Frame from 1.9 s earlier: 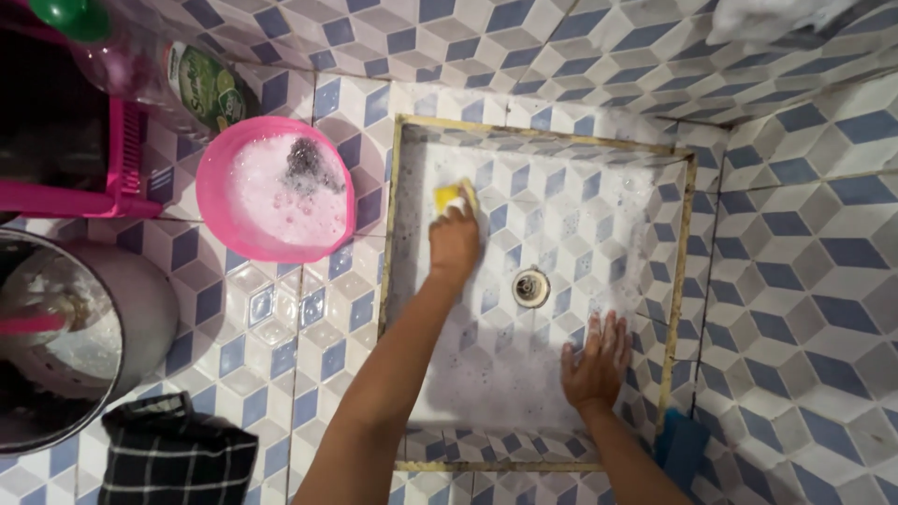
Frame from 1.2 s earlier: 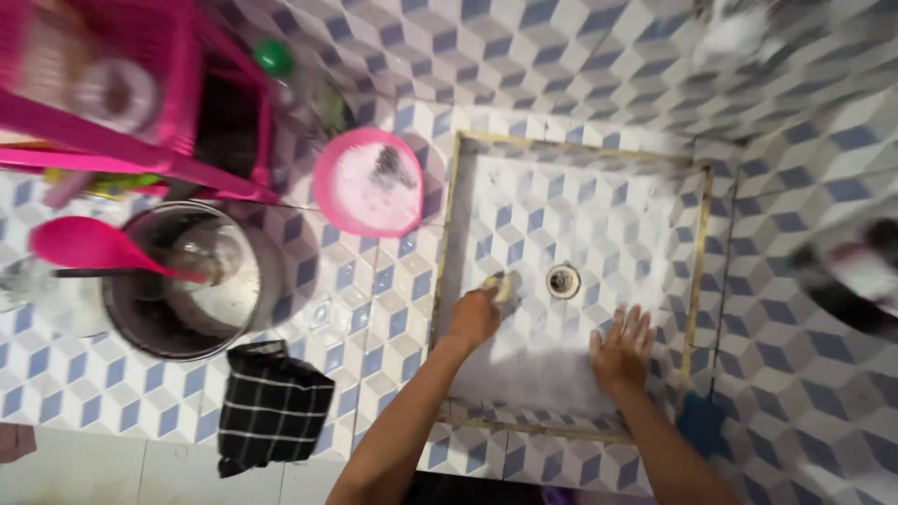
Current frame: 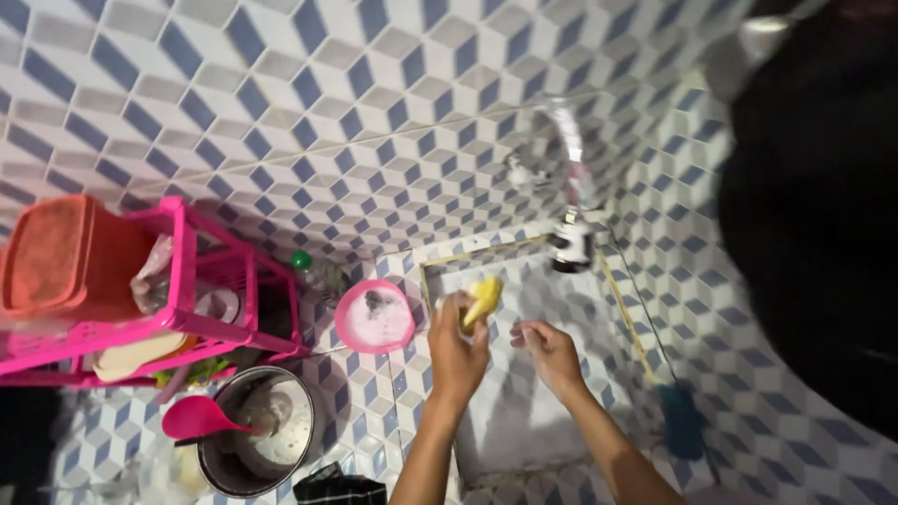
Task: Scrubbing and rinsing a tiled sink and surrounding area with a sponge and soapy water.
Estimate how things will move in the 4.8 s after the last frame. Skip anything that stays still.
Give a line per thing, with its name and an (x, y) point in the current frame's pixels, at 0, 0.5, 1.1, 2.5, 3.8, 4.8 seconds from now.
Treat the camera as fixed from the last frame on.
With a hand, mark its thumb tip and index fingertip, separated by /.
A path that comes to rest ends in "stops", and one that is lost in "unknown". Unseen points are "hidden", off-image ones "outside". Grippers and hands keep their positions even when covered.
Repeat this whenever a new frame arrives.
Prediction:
yellow sponge: (481, 300) (542, 199) (596, 206) (554, 110) (548, 132) (610, 243)
left hand: (477, 319)/(470, 302) (539, 212)/(532, 202) (583, 221)/(584, 193) (542, 137)/(565, 88) (541, 128)/(547, 125) (590, 297)/(597, 286)
right hand: (527, 329)/(517, 328) (595, 282)/(593, 259) (594, 209)/(598, 175) (570, 186)/(549, 195) (582, 187)/(556, 208) (609, 255)/(610, 230)

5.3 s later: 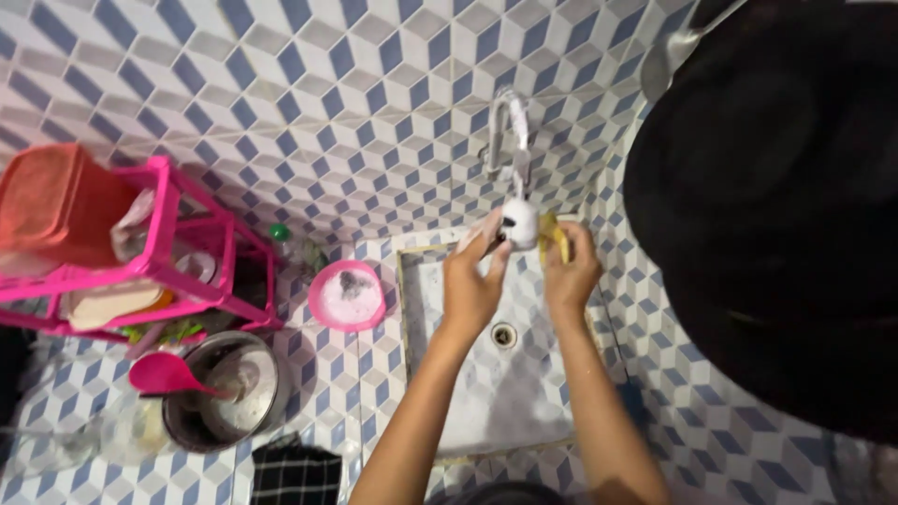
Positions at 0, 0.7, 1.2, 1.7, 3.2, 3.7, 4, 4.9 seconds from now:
yellow sponge: (553, 238) (539, 192) (551, 179) (550, 182) (549, 195) (557, 243) (544, 237) (542, 225)
left hand: (507, 245)/(500, 212) (558, 247)/(552, 216) (505, 212)/(509, 211) (498, 230)/(504, 223) (515, 233)/(517, 221) (522, 260)/(517, 230) (515, 254)/(509, 226) (507, 266)/(511, 239)
right hand: (552, 243)/(561, 226) (540, 197)/(553, 188) (551, 181)/(565, 186) (547, 188)/(559, 185) (575, 195)/(568, 182) (559, 257)/(567, 238) (551, 251)/(549, 232) (551, 254)/(556, 219)

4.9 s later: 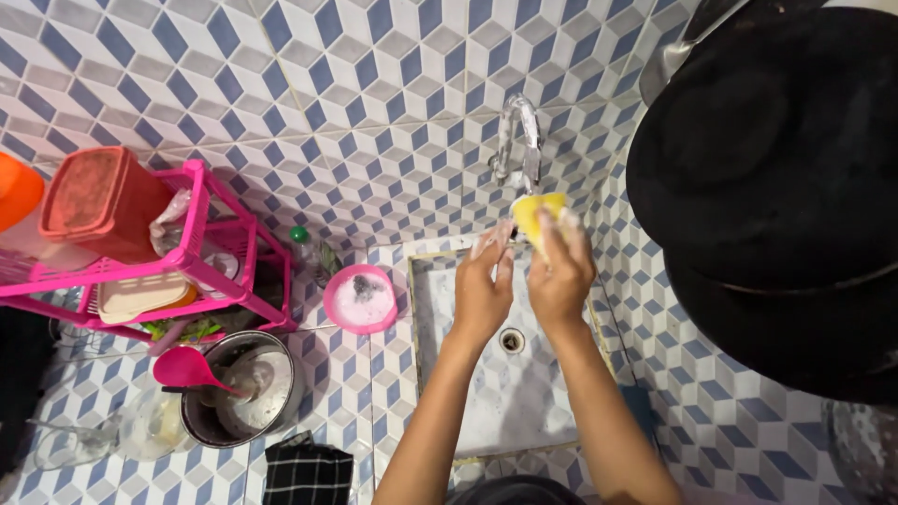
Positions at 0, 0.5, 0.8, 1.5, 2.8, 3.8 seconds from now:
yellow sponge: (537, 216) (524, 228) (517, 229) (515, 238) (538, 228) (554, 221)
left hand: (506, 256)/(509, 231) (513, 263)/(505, 239) (507, 264)/(509, 249) (520, 284)/(528, 253) (517, 274)/(516, 221) (521, 203)/(529, 196)
right hand: (546, 243)/(550, 209) (533, 251)/(531, 218) (531, 249)/(528, 220) (539, 254)/(535, 225) (548, 245)/(558, 217) (548, 245)/(565, 215)

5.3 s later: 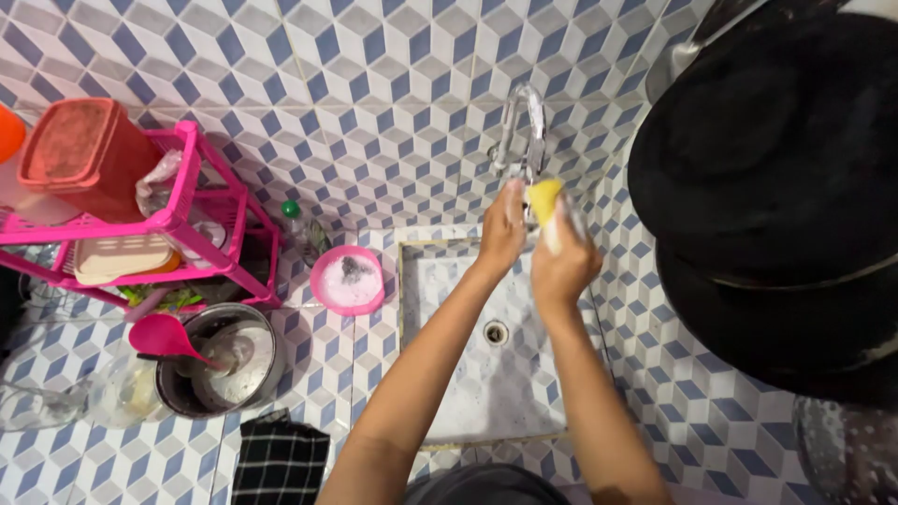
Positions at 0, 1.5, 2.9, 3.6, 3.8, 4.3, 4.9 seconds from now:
yellow sponge: (544, 203) (551, 215) (555, 218) (462, 215) (486, 189) (518, 184) (514, 207)
left hand: (518, 194)/(527, 192) (515, 192)/(528, 191) (499, 222)/(516, 216) (478, 223)/(472, 197) (487, 201)/(465, 175) (511, 196)/(513, 178) (509, 226)/(510, 201)
right hand: (548, 225)/(553, 196) (546, 234)/(556, 209) (542, 238)/(563, 214) (521, 252)/(515, 216) (527, 176)/(533, 135) (544, 182)/(552, 148) (541, 184)/(549, 153)

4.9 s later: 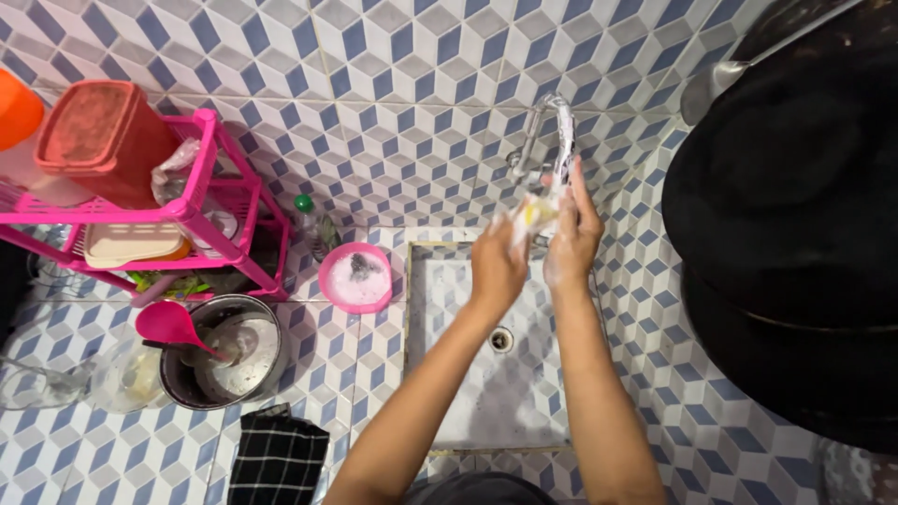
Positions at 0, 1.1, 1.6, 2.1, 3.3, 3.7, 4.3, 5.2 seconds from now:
yellow sponge: (533, 215) (535, 108) (522, 173) (535, 174) (520, 205) (540, 250) (560, 216) (572, 210)
left hand: (527, 234)/(530, 208) (530, 125)/(534, 105) (525, 176)/(508, 168) (524, 163)/(529, 148) (510, 219)/(508, 207) (517, 260)/(524, 252) (533, 249)/(534, 222) (548, 247)/(549, 209)
right hand: (564, 193)/(574, 161) (558, 201)/(565, 163) (560, 199)/(571, 162) (551, 205)/(560, 174) (567, 238)/(557, 212) (533, 262)/(538, 234) (570, 226)/(576, 202) (579, 231)/(585, 207)

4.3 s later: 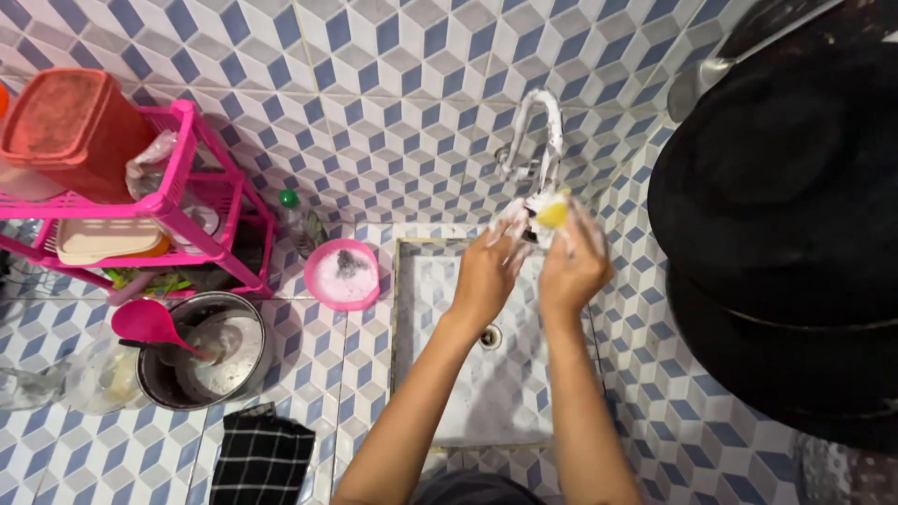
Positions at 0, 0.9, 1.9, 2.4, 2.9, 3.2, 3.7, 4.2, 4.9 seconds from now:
yellow sponge: (553, 215) (565, 208) (560, 208) (542, 261) (537, 261) (536, 263) (539, 268) (541, 273) (539, 260)
left hand: (525, 249)/(527, 221) (541, 247)/(542, 208) (537, 253)/(541, 204) (511, 236)/(533, 197) (512, 236)/(534, 195) (521, 242)/(533, 204) (527, 242)/(531, 212) (528, 247)/(532, 215) (505, 275)/(511, 252)
right hand: (563, 225)/(569, 200) (572, 230)/(578, 205) (563, 229)/(562, 209) (563, 245)/(543, 252) (542, 248)/(533, 243) (549, 246)/(540, 247) (544, 252)/(535, 246) (551, 262)/(534, 261) (560, 256)/(544, 246)

